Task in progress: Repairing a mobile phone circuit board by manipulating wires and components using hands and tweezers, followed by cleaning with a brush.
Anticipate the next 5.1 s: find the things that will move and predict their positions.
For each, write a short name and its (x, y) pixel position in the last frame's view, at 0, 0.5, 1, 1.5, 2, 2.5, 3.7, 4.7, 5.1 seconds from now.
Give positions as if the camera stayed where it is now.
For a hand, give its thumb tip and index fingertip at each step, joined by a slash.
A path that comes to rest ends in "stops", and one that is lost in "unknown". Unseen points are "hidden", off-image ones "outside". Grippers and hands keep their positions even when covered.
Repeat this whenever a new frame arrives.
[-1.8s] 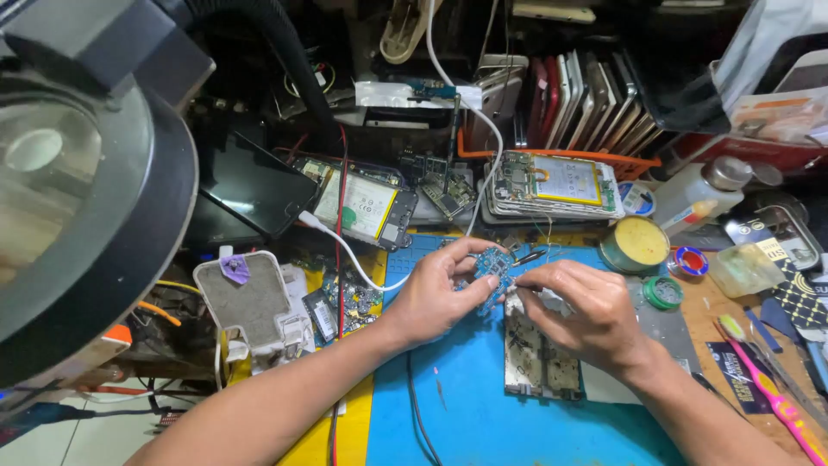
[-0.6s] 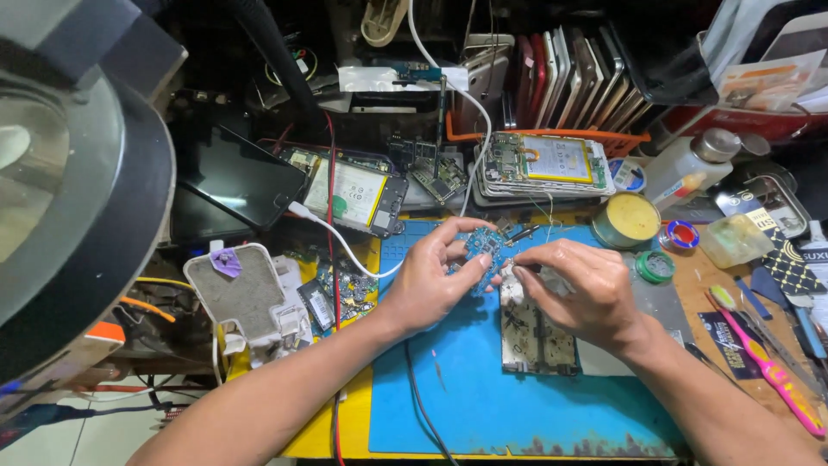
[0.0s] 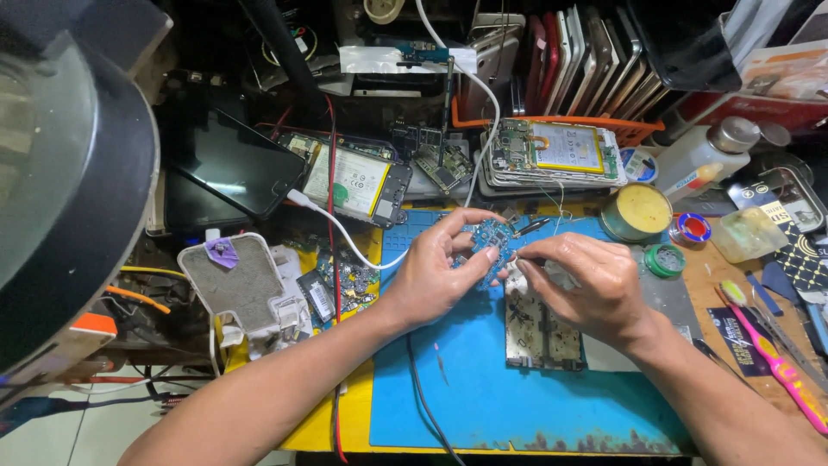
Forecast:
dark metal-tipped probe: hidden hidden hidden (528, 252) (543, 229) (555, 245) (550, 248) (535, 261) (532, 263)
small white tissue wad: hidden (561, 274) (571, 265) (581, 256) (596, 243) (595, 262) (594, 270) hidden hidden
left hand: (494, 254)/(503, 217) (493, 252)/(501, 215) (494, 251)/(514, 215) (494, 252)/(513, 228) (495, 250)/(503, 224) (493, 255)/(494, 244) (486, 252)/(495, 240) (473, 256)/(487, 246) (471, 257)/(487, 247)
right hand: (523, 260)/(517, 255) (523, 260)/(518, 255) (548, 231)/(541, 213) (538, 259)/(532, 262) (547, 237)/(544, 234) (539, 250)/(543, 239) (537, 255)/(542, 241) (532, 265)/(539, 254) (530, 267)/(536, 258)

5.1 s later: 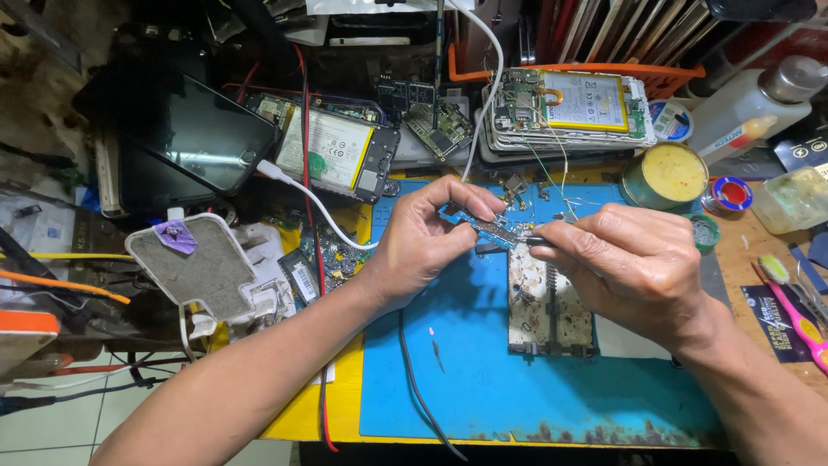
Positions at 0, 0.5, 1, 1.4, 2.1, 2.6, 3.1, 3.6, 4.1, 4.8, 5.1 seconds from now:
small blue circuit board: (493, 230) (491, 208) (491, 194) (499, 199) (503, 200) (502, 201) (503, 200) (501, 204) (502, 202) (500, 203) (498, 207)
dark metal-tipped probe: (537, 241) (558, 223) (581, 226) hidden hidden hidden hidden hidden hidden hidden hidden
small white tissue wad: hidden (606, 242) (648, 210) hidden hidden hidden hidden (580, 257) (579, 254) hidden hidden
left hand: (468, 233)/(486, 222) (485, 217)/(489, 203) (481, 206)/(477, 193) (487, 214)/(478, 197) (492, 217)/(483, 199) (493, 218)/(484, 199) (493, 217)/(483, 199) (495, 220)/(485, 202) (490, 224)/(488, 195) (501, 231)/(519, 214) (508, 241)/(519, 216)
right hand: (534, 246)/(542, 235) (539, 236)/(551, 200) (613, 177)/(603, 152) (533, 233)/(528, 226) (530, 233)/(530, 225) (533, 230)/(529, 224) (528, 236)/(526, 230) (533, 237)/(529, 230) (537, 230)/(525, 230) (534, 232)/(525, 220) (532, 235)/(524, 221)

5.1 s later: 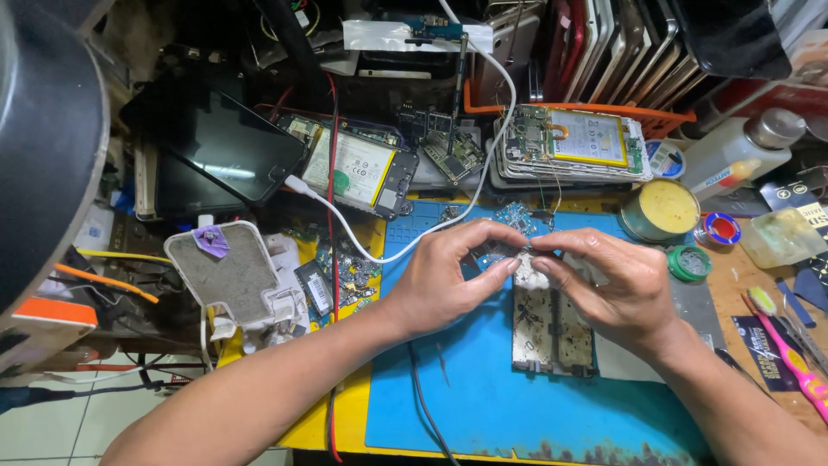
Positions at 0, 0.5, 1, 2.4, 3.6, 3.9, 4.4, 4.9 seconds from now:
small blue circuit board: (507, 230) (500, 240) (502, 246) (503, 248) (496, 239) (504, 233) (501, 239) (501, 239)
small white tissue wad: hidden hidden hidden hidden (592, 262) (588, 272) (582, 275) (582, 275)
left hand: (516, 262)/(526, 240) (512, 260)/(520, 256) (512, 265)/(512, 259) (514, 266)/(515, 262) (504, 248)/(522, 228) (501, 242)/(504, 213) (505, 247)/(490, 228) (505, 248)/(491, 226)
right hand: (538, 258)/(531, 244) (535, 262)/(527, 249) (531, 267)/(530, 255) (535, 268)/(533, 259) (544, 249)/(546, 227) (544, 254)/(545, 242) (536, 256)/(539, 249) (538, 254)/(539, 248)

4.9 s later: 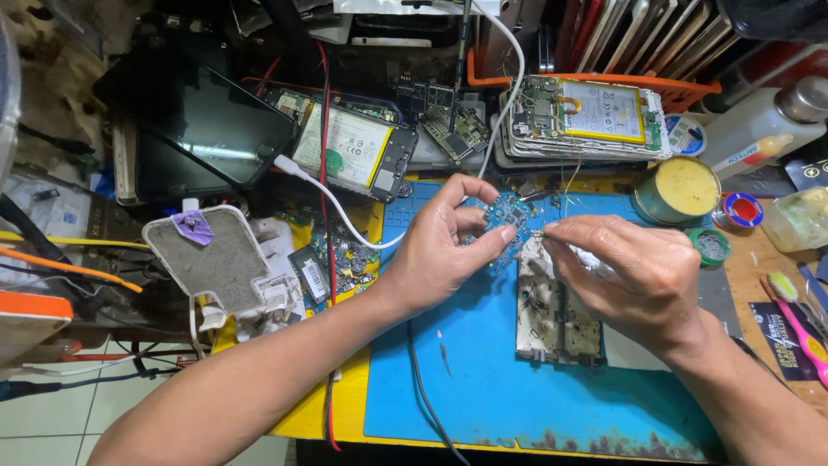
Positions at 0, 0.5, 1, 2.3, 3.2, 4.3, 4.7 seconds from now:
small blue circuit board: (506, 223) (530, 228) (523, 215) (505, 206) (495, 216) (503, 221) (501, 220)
small white tissue wad: (593, 261) (617, 250) (632, 237) (625, 242) stops
left hand: (511, 232)/(495, 209) (530, 294)/(531, 208) (518, 240)/(516, 225) (510, 233)/(509, 230) (510, 231)/(514, 211) (475, 192)/(530, 210) (464, 182)/(537, 208)
right hand: (546, 238)/(547, 232) (567, 225)/(569, 221) (583, 214)/(588, 193) (575, 220)/(577, 202) stops

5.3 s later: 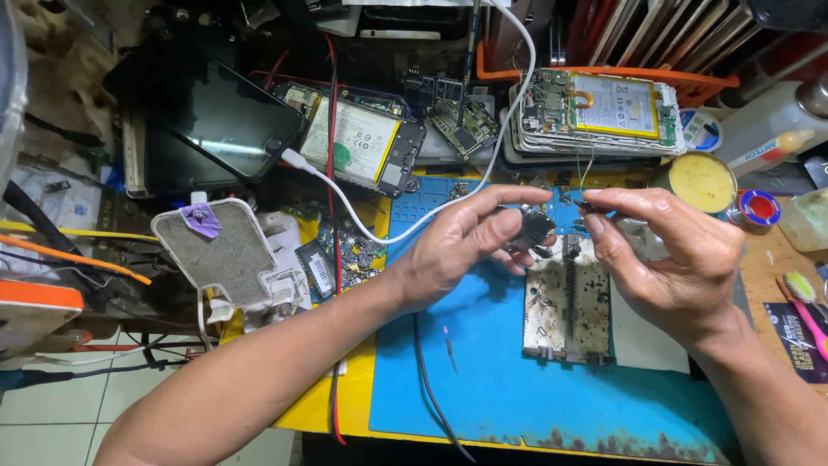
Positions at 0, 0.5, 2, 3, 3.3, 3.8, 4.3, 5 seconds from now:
small blue circuit board: (525, 227) (548, 277) (545, 269) stops
small white tissue wad: (640, 239) (646, 242) (647, 257) (643, 259) stops
left hand: (514, 218)/(549, 198) (552, 324)/(566, 209) (555, 318)/(551, 227) (557, 311)/(559, 221) stops
right hand: (589, 214)/(594, 195) (595, 220)/(599, 202) (605, 227)/(596, 220) (600, 227)/(590, 221) stops

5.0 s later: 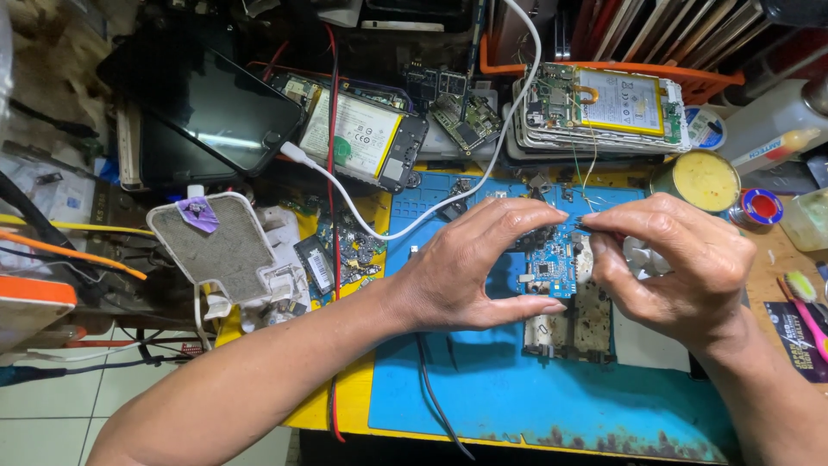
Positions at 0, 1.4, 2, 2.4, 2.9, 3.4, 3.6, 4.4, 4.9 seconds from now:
small blue circuit board: (547, 263) (543, 266) (543, 266) (543, 266) (549, 267) (551, 265) (549, 260) (526, 212) (517, 199)
red alligator clip test lead: hidden hidden hidden hidden (589, 227) (589, 226) (584, 218) (565, 158) (564, 149)
small white tissue wad: (643, 258) hidden hidden hidden (640, 254) (639, 249) (674, 245) outside hidden
flat metal blade tool: hidden hidden hidden hidden hidden outside outside (794, 313) outside
left hand: (559, 308)/(563, 217) (552, 303)/(565, 207) (554, 306)/(568, 210) (555, 305)/(571, 222) (555, 307)/(574, 225) (550, 308)/(563, 223) (542, 307)/(557, 219) (522, 238)/(527, 165) (499, 200)/(528, 157)
right hand: (600, 221)/(591, 219) (593, 230)/(592, 223) (588, 228)/(587, 223) (588, 228)/(589, 224) (586, 232)/(603, 230) (593, 226)/(605, 220) (609, 234)/(632, 200) (825, 334)/outside outside/(811, 262)

